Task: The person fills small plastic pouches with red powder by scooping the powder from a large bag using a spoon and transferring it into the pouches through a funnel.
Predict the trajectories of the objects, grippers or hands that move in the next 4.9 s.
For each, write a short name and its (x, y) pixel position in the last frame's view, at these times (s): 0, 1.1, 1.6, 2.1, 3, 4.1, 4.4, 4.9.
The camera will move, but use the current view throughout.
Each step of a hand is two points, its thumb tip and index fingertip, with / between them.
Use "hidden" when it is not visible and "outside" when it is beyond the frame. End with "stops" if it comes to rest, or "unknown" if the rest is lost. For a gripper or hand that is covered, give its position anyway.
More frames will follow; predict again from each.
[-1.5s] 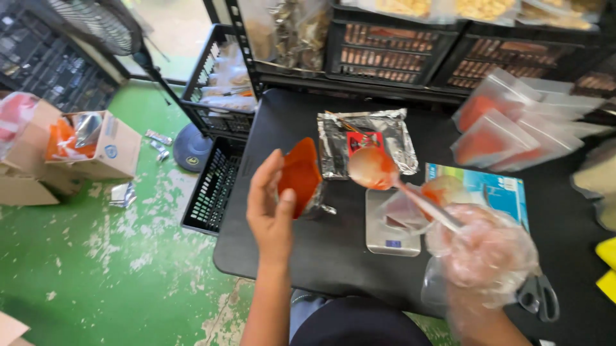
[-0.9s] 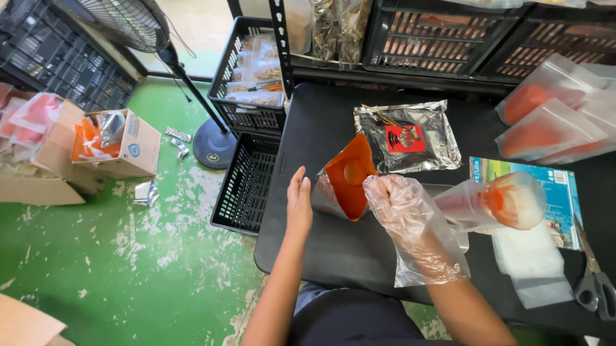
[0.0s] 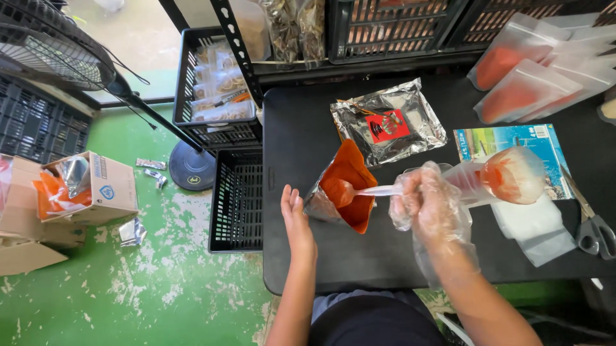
metal spoon: (364, 192) (394, 194) (497, 190) (575, 187) hidden (558, 161) (453, 182) (400, 193)
left hand: (298, 198)/(286, 187) (294, 221)/(284, 199) (410, 219)/(400, 191) (454, 217)/(443, 193) (519, 212)/(468, 158) (524, 214)/(457, 153) (396, 247)/(337, 195) (287, 222)/(281, 202)
right hand: (415, 166)/(405, 192) (493, 196)/(467, 222) (546, 214)/(585, 234) outside outside outside (515, 222)/(513, 198) (358, 220)/(379, 228)

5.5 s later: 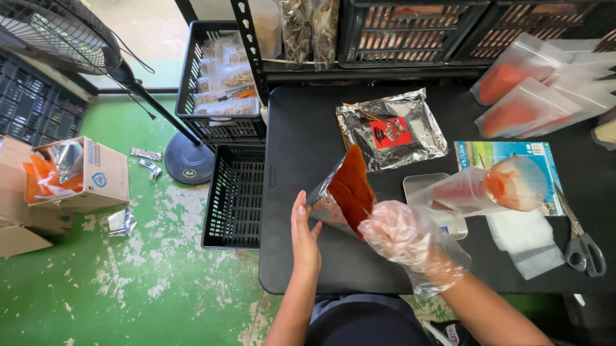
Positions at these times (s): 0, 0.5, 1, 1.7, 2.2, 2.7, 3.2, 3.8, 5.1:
metal spoon: (360, 205) (359, 203) (376, 205) (367, 207) (382, 194) (372, 210) (382, 196) (379, 203) (373, 201)
large open foil bag of red powder: (343, 194) (341, 200) (349, 196) (350, 197) (355, 197) stops
left hand: (300, 208)/(303, 193) (302, 214)/(302, 202) (314, 213)/(304, 194) (313, 211)/(307, 197) (324, 202)/(326, 191) (315, 201)/(317, 194) stops
right hand: (370, 239)/(363, 233) (376, 236)/(376, 235) (398, 203)/(418, 223) (392, 210)/(393, 214) (406, 220)/(400, 217) (429, 190)/(412, 219) (423, 219)/(416, 231) (421, 204)/(425, 219) (394, 220)/(397, 232)

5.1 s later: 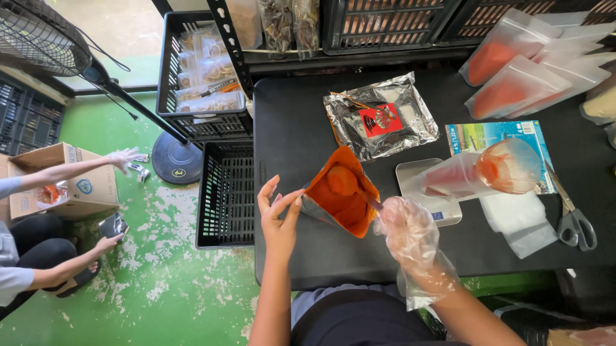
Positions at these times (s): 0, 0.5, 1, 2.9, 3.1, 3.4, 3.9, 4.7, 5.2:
metal spoon: (360, 192) (352, 202) (363, 197) (551, 179) (534, 171) (545, 172) (544, 167) (551, 177) outside
large open foil bag of red powder: (340, 193) (338, 192) (337, 192) (374, 199) stops
translucent plastic funnel: (506, 166) (506, 166) (506, 166) (506, 166) (506, 166) (506, 166) (506, 166) (506, 172) (519, 174)
left hand: (299, 200)/(302, 191) (300, 199)/(301, 191) (303, 198)/(304, 188) (475, 242)/(440, 204) (477, 239)/(441, 201) (519, 208)/(458, 156) (481, 206)/(418, 162) (515, 198)/(488, 146) (527, 204)/(485, 151)
right hand: (382, 211)/(385, 222) (400, 183)/(398, 208) (402, 216)/(411, 228) (579, 214)/(600, 220) (586, 225)/(607, 226) outside/(592, 212) (609, 219)/(591, 215) outside outside

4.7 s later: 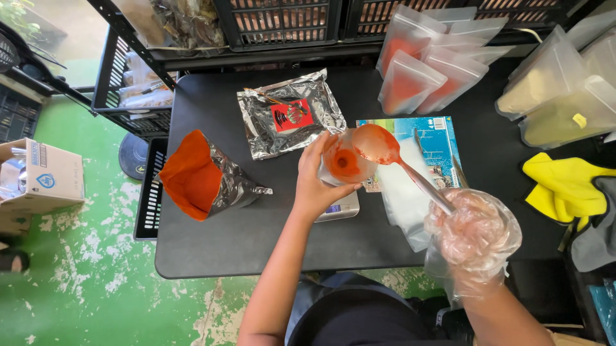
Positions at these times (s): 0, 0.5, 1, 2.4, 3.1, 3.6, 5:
metal spoon: (403, 165) (433, 156) (253, 160) (220, 173) (272, 152) (394, 149) (393, 156)
translucent plastic funnel: (346, 159) (324, 157) (143, 175) (155, 179) (143, 191) (230, 144) (294, 123)
small clear plastic pouch: (329, 179) (329, 179) (329, 179) (329, 179) (329, 179) (329, 179) (341, 159)
left hand: (359, 185)/(326, 133) (337, 187)/(290, 135) (186, 194)/(91, 169) (182, 203)/(120, 166) (188, 198)/(95, 194) (267, 164)/(184, 145) (358, 180)/(310, 136)
right hand: (461, 212)/(456, 203) (472, 193)/(564, 211) (295, 185)/(304, 190) (261, 164)/(263, 183) (328, 169)/(323, 175) (435, 164)/(453, 173) (442, 172)/(442, 174)

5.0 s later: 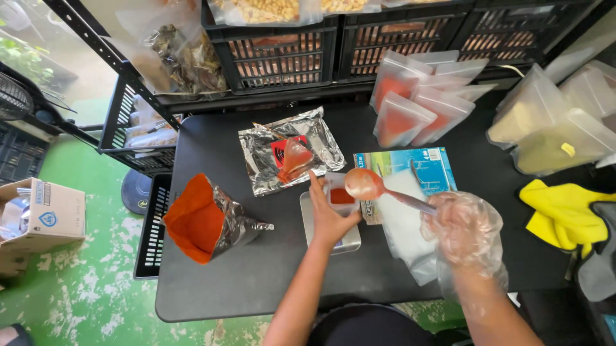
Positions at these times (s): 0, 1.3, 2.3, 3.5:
metal spoon: (391, 193) (373, 199) (405, 182) (240, 216)
small clear plastic pouch: (341, 195) (348, 206) (334, 204) (279, 205)
left hand: (359, 214)/(310, 174) (361, 232)/(322, 172) (351, 219)/(304, 172) (268, 291)/(271, 260)
right hand: (440, 209)/(440, 210) (426, 173)/(431, 190) (491, 157)/(481, 192) (298, 206)/(305, 235)

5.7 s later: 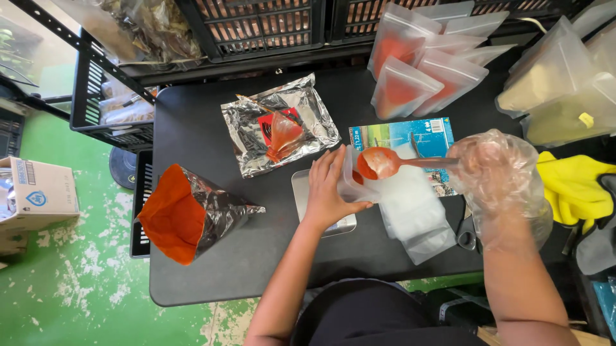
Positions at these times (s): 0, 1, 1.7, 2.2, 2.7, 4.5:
metal spoon: (408, 162) (215, 204) (188, 223) (212, 219) (367, 195) (330, 108)
small clear plastic pouch: (358, 179) (317, 191) stops
left hand: (370, 205)/(343, 149) (291, 277)/(247, 218) (264, 306)/(268, 254) (285, 290)/(288, 250) (304, 252)/(306, 233) (291, 212)/(289, 198)
right hand: (486, 152)/(490, 171) (256, 227)/(282, 229) (236, 233)/(248, 253) (284, 211)/(277, 248) (399, 224)/(420, 226) (365, 113)/(355, 95)

